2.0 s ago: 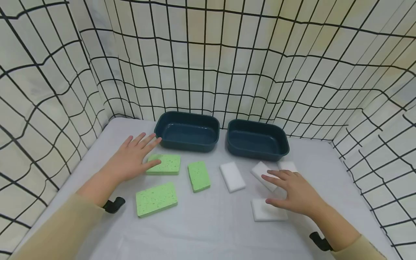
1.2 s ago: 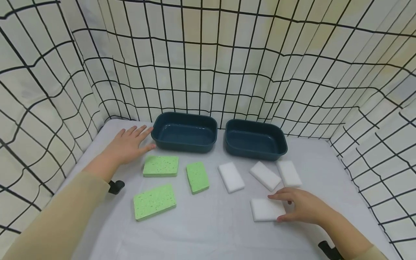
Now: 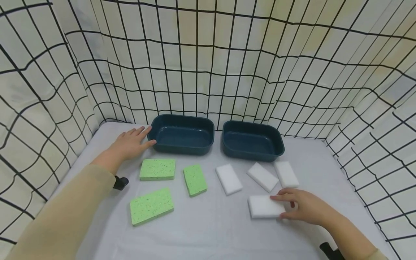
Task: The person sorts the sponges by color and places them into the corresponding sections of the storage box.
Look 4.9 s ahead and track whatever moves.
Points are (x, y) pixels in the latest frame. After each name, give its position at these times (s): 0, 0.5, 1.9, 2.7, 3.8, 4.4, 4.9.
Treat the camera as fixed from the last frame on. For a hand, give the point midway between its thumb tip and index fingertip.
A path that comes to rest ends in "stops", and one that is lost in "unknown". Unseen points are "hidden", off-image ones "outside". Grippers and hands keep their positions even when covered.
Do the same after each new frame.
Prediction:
white sponge: (266, 207) (264, 197) (222, 158) (195, 136) (174, 138) stops
right hand: (266, 207) (264, 197) (223, 158) (196, 134) (172, 138) (172, 134) (179, 132)

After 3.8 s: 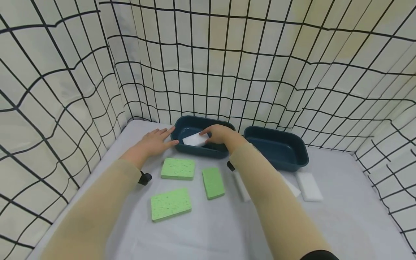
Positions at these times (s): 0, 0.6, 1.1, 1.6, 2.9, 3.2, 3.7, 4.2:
right hand: (194, 139) (194, 135) (201, 133) (226, 139) (241, 183) (239, 187) (237, 188) (240, 189)

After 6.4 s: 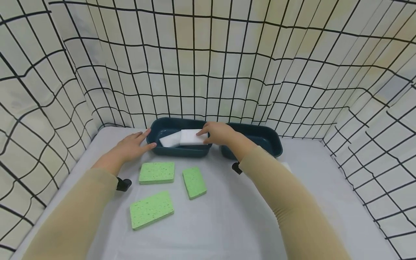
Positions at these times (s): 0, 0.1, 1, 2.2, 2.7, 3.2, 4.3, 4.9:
right hand: (192, 139) (191, 140) (187, 141) (188, 142) (189, 141) (201, 144) (259, 174) (256, 183)

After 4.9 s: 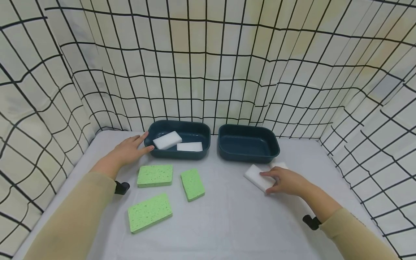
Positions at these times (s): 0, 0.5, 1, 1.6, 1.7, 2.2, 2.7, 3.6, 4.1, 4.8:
white sponge: (259, 178) (259, 178) (257, 173) (239, 159) (235, 154) (214, 140) (194, 136) (193, 140) stops
right hand: (254, 184) (254, 184) (254, 179) (240, 164) (236, 160) (214, 145) (192, 140) (190, 140) (193, 136) (234, 145)

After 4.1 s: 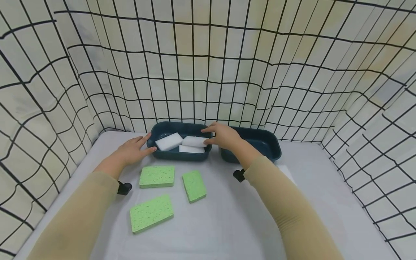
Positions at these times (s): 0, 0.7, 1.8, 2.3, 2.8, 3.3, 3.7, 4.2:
white sponge: (286, 173) (286, 173) (286, 173) (281, 176) (284, 175) (297, 166) (284, 153) (235, 142)
right hand: (195, 138) (236, 147) (273, 180) (273, 182) (277, 180) (288, 171) (279, 159) (235, 149)

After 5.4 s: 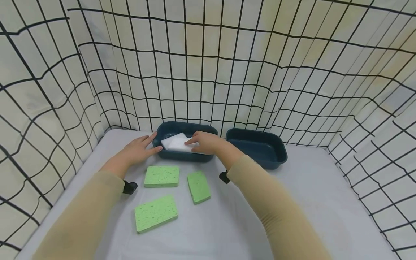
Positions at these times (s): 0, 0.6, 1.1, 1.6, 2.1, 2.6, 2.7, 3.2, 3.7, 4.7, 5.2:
right hand: (180, 148) (176, 144) (181, 140) (210, 139) (253, 140) (274, 145) (273, 146) (273, 150) stops

